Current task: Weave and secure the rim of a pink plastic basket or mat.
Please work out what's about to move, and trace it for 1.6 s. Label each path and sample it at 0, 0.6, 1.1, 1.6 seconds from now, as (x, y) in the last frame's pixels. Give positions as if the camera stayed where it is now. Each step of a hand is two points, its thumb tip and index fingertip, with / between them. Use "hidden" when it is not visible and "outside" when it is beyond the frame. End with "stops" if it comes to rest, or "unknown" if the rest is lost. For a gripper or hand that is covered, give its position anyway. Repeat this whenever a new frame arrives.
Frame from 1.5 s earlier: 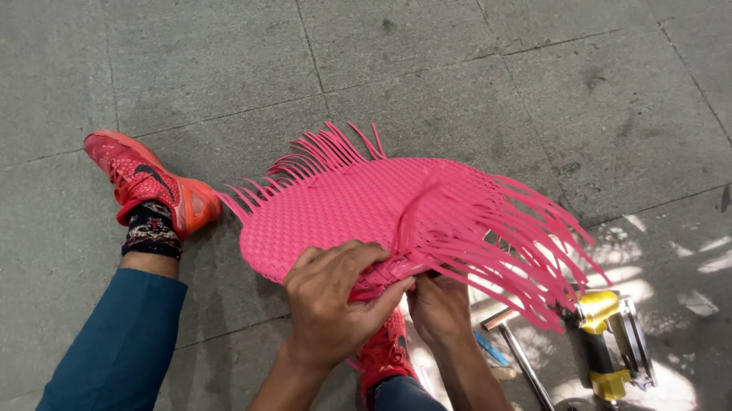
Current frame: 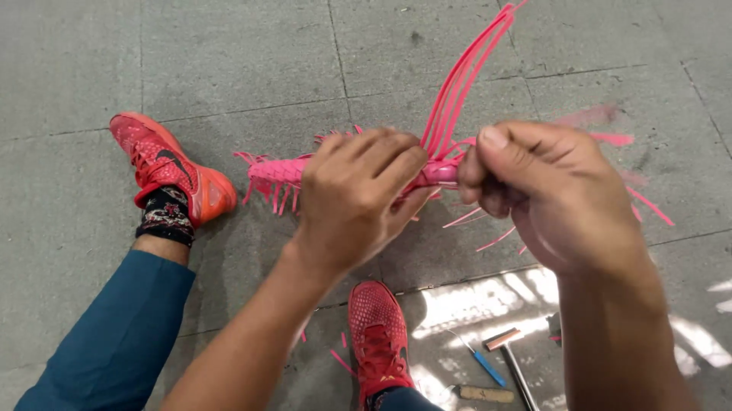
round pink woven plastic mat: (383, 174) (410, 188) (382, 216) (380, 220)
left hand: (432, 190)/(422, 154) (429, 220)/(405, 216) (390, 309)/(388, 299) (396, 318)/(404, 286)
right hand: (498, 134)/(482, 173) (496, 200)/(474, 229) (429, 328)/(419, 335) (431, 327)/(417, 342)

